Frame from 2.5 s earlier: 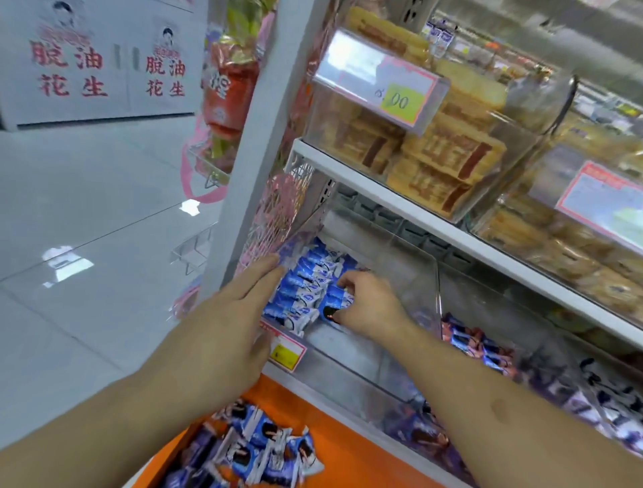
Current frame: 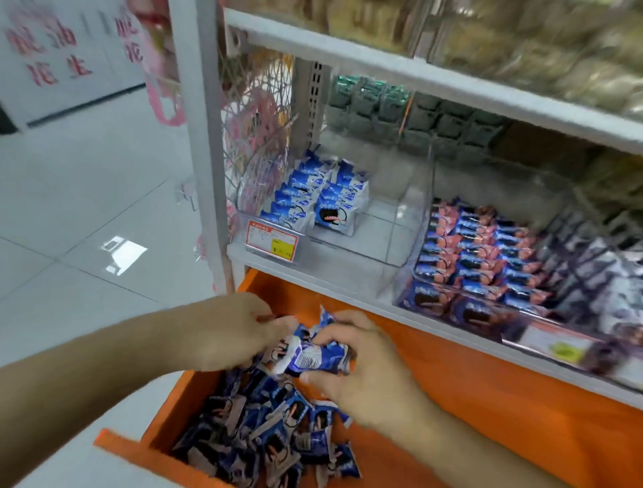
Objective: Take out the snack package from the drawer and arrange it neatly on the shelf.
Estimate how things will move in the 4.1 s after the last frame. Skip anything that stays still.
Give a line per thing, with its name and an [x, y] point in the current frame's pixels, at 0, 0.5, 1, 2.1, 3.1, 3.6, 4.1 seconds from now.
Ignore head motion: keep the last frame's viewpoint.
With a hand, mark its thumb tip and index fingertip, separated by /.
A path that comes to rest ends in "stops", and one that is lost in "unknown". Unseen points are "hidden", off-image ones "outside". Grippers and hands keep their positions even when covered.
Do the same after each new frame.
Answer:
blue and white cookie packet: [328, 357] [494, 326] [477, 285] [490, 295] [366, 183] [325, 225] [323, 224]
blue and white cookie packet: hidden [394, 324] [419, 291] [453, 284] hidden hidden hidden
right hand: [300, 378]/[313, 351] [476, 333]/[475, 314] [463, 315]/[484, 252] [481, 302]/[511, 274] [356, 186]/[379, 177] [323, 236]/[336, 211] [319, 239]/[333, 208]

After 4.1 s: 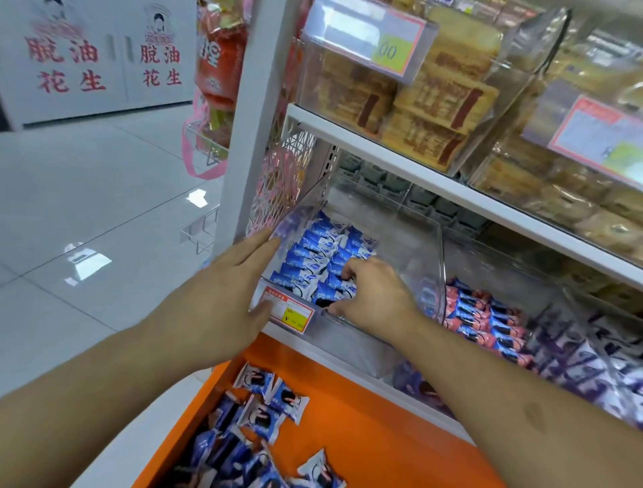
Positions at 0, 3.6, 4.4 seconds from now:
blue and white cookie packet: [333, 292] [353, 313] [353, 313]
blue and white cookie packet: hidden outside [514, 464]
left hand: [279, 294]/[283, 219] outside [534, 456]/[511, 420]
right hand: [327, 307]/[344, 277] outside/[481, 468] [519, 478]/[547, 419]

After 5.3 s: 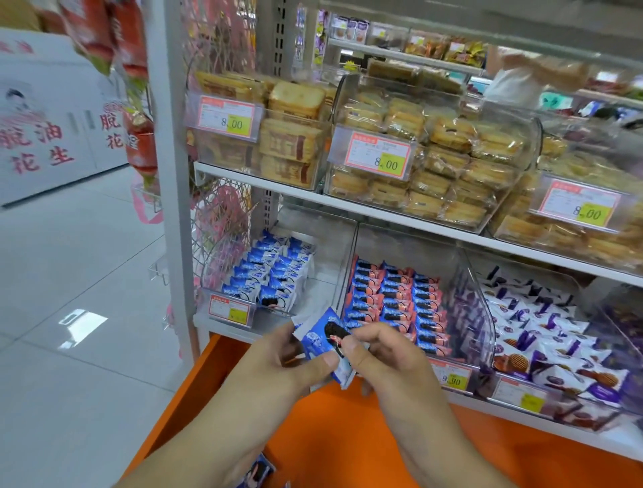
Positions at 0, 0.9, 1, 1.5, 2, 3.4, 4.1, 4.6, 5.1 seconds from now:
blue and white cookie packet: [330, 342] [311, 300] [300, 274] [274, 300] [272, 315] [271, 317] [271, 317] hidden hidden
blue and white cookie packet: hidden hidden hidden hidden hidden [245, 456] [277, 437] [320, 360] [366, 356]
blue and white cookie packet: hidden hidden hidden hidden hidden hidden [263, 426] [274, 353] [304, 354]
left hand: [336, 359]/[337, 330] [291, 322]/[305, 287] [262, 297]/[266, 258] [223, 308]/[230, 272] [224, 309]/[230, 272] [166, 429]/[203, 363] unknown
right hand: [344, 339]/[343, 348] [307, 322]/[311, 300] [300, 287]/[308, 271] [273, 310]/[277, 291] [280, 313]/[279, 302] [246, 476]/[235, 430] [269, 448]/[273, 417] [311, 371]/[334, 342] [362, 366]/[379, 343]

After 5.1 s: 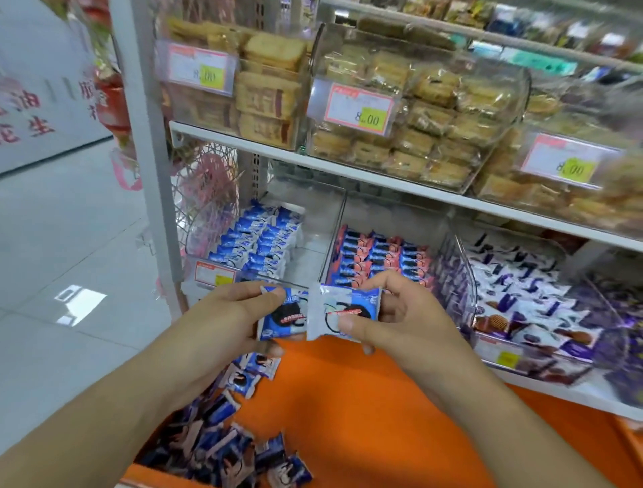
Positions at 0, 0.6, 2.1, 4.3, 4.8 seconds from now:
blue and white cookie packet: [344, 312] [326, 327] [322, 219] [316, 232] [316, 232]
blue and white cookie packet: hidden hidden hidden [237, 374] [257, 376]
blue and white cookie packet: hidden hidden hidden [245, 352] [265, 353]
left hand: [288, 294]/[294, 304] [318, 309]/[321, 307] [319, 225]/[323, 209] unknown
right hand: [340, 321]/[357, 300] [322, 331]/[322, 307] [318, 276]/[315, 235] [235, 388]/[243, 357] [258, 392]/[257, 367]

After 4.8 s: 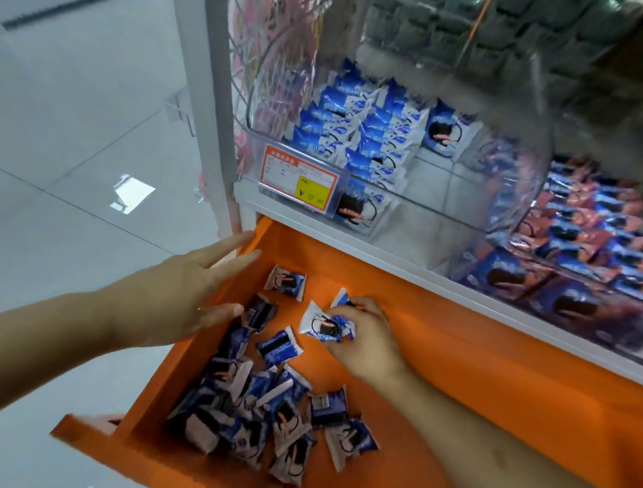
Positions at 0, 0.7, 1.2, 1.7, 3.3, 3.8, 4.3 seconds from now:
blue and white cookie packet: [325, 324] outside outside outside hidden hidden hidden
blue and white cookie packet: [343, 301] hidden outside outside outside [505, 75] [458, 144]

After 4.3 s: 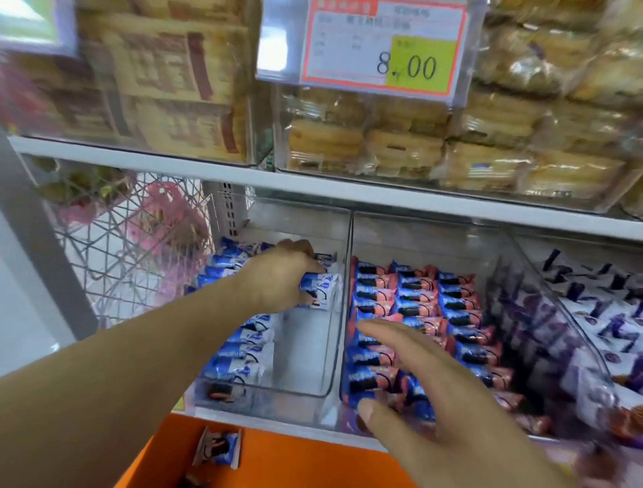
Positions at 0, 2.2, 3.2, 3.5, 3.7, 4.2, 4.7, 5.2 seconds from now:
blue and white cookie packet: [320, 289] [307, 301] stops
blue and white cookie packet: hidden outside [332, 480] outside outside outside hidden hidden
blue and white cookie packet: hidden outside outside [431, 471] outside outside outside outside
left hand: [312, 299]/[322, 270] outside outside/[332, 438] outside outside outside outside outside
right hand: [352, 432]/[348, 328] outside outside/[443, 472] outside/[462, 449] outside outside outside/[344, 478] outside

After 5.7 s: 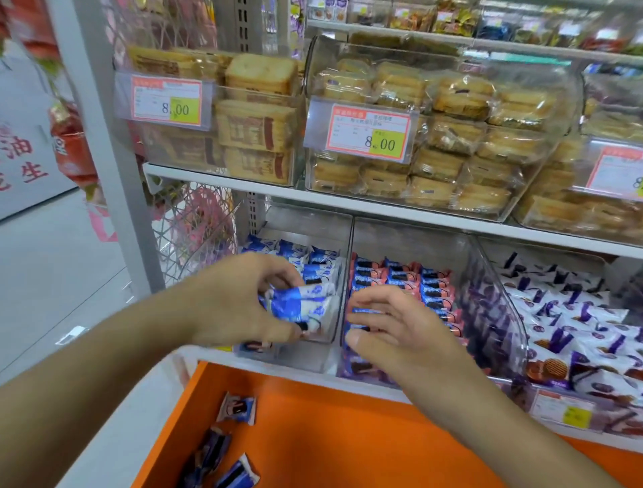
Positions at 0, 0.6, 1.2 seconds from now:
blue and white cookie packet: [301, 307] [320, 291] [317, 293]
left hand: [302, 337]/[302, 296] [319, 305]/[326, 280] [314, 304]/[324, 277]
right hand: [346, 338]/[349, 303] [337, 331]/[331, 274] [336, 339]/[328, 279]

